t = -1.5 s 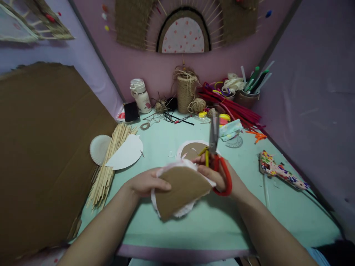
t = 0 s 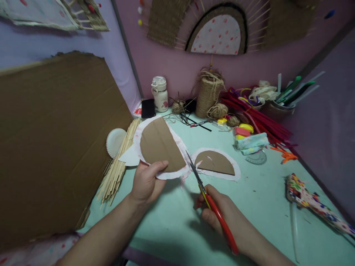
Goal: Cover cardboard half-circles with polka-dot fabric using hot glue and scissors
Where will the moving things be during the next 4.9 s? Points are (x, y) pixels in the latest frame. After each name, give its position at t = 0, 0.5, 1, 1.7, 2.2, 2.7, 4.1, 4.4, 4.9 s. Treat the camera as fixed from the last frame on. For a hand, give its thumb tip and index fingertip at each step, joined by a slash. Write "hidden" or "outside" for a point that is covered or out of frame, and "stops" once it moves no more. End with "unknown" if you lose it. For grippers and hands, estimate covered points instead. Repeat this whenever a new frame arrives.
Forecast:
cardboard half-circle with polka-dot fabric: (161, 148) (161, 147) (161, 146) (164, 147) (169, 150) (167, 149) (172, 151) (172, 151) (171, 154)
left hand: (169, 159)/(156, 135) (168, 159)/(155, 135) (167, 158)/(154, 134) (169, 159)/(159, 136) (174, 161)/(167, 140) (172, 160)/(164, 139) (177, 163)/(168, 140) (174, 161)/(166, 140) (167, 153)/(167, 139)
right hand: (197, 210)/(205, 208) (197, 206)/(207, 208) (196, 202)/(209, 208) (203, 210)/(203, 204) (199, 208)/(206, 204) (199, 203)/(210, 205) (201, 201)/(212, 204) stops

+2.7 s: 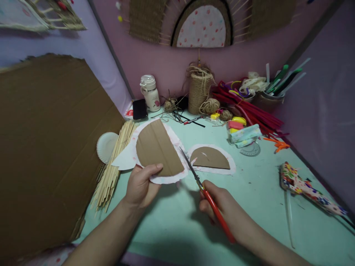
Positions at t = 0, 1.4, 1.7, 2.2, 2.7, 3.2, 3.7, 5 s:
cardboard half-circle with polka-dot fabric: (158, 151) (163, 152) (163, 152) (163, 154) (166, 156) (169, 158) stops
left hand: (163, 161)/(155, 140) (168, 164)/(159, 141) (165, 162)/(157, 141) (158, 154)/(159, 140) (162, 156)/(161, 140) (166, 160)/(165, 143) stops
right hand: (194, 202)/(206, 203) (196, 200)/(208, 201) (194, 197)/(208, 200) (196, 198)/(207, 202) (199, 202)/(205, 201) (199, 205)/(205, 200) (195, 197)/(207, 201) (200, 197)/(206, 199)

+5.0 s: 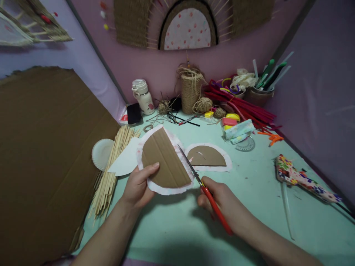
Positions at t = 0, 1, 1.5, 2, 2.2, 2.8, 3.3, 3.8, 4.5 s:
cardboard half-circle with polka-dot fabric: (164, 160) (165, 161) (168, 164) (168, 164) (169, 164) (168, 163) (169, 165) (170, 167) (174, 169)
left hand: (160, 162)/(160, 146) (160, 162)/(160, 147) (165, 167)/(166, 149) (165, 167)/(167, 150) (165, 167)/(166, 151) (165, 166)/(165, 149) (165, 167)/(167, 150) (166, 170)/(168, 151) (168, 172)/(172, 152)

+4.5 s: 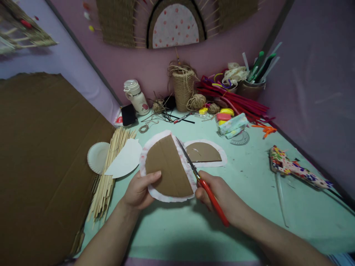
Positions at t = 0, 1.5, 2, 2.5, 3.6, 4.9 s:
cardboard half-circle with polka-dot fabric: (168, 168) (165, 180) (168, 181) (167, 180) (174, 182) (179, 183)
red and yellow handled scissors: (200, 180) (194, 186) (195, 184) (196, 183) hidden (192, 196)
left hand: (161, 171)/(165, 151) (160, 166)/(167, 160) (165, 165)/(170, 163) (164, 166)/(170, 162) (159, 169)/(164, 154) (174, 171)/(177, 160)
right hand: (195, 191)/(202, 192) (191, 200)/(199, 191) (191, 197)/(201, 189) (188, 192)/(200, 191) unknown

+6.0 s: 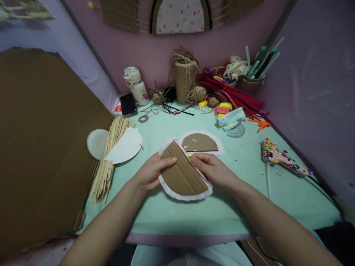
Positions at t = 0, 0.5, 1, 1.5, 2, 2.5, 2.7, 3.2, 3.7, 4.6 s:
cardboard half-circle with polka-dot fabric: (181, 172) (177, 165) (175, 164) (174, 164) (176, 149) (169, 145) stops
left hand: (177, 159)/(182, 148) (172, 152)/(176, 143) (172, 151)/(174, 143) (172, 152)/(173, 145) (184, 161)/(184, 144) (178, 151)/(181, 141) (180, 152)/(183, 143) (179, 151)/(179, 141) (180, 153)/(182, 144) (178, 151)/(181, 143)
right hand: (188, 160)/(190, 170) (187, 159)/(184, 166) (188, 161)/(190, 167) (186, 164)/(189, 167) (191, 155)/(192, 158) (189, 156)/(190, 154) (191, 157)/(190, 159) (192, 159)/(189, 153) (193, 158)/(188, 158) (192, 163)/(183, 163)

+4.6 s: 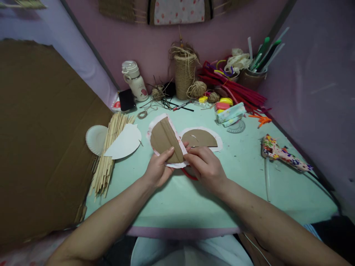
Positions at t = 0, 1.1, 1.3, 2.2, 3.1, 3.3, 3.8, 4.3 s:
cardboard half-circle with polka-dot fabric: (166, 142) (159, 138) (167, 141) (140, 129) (129, 127) (133, 128) (135, 129) (136, 128)
red and yellow handled scissors: (187, 169) (187, 169) (187, 169) (182, 162) (182, 158) stops
left hand: (176, 147)/(180, 138) (167, 142)/(171, 132) (175, 148)/(180, 139) (144, 133)/(141, 121) (135, 130)/(130, 120) (139, 132)/(134, 121) (142, 133)/(137, 121) (142, 132)/(137, 121)
right hand: (190, 159)/(181, 158) (184, 161)/(191, 148) (186, 155)/(189, 155) (195, 165)/(195, 168) (181, 175)/(184, 164) (181, 175)/(186, 167) (180, 176)/(188, 167) (179, 173)/(190, 169)

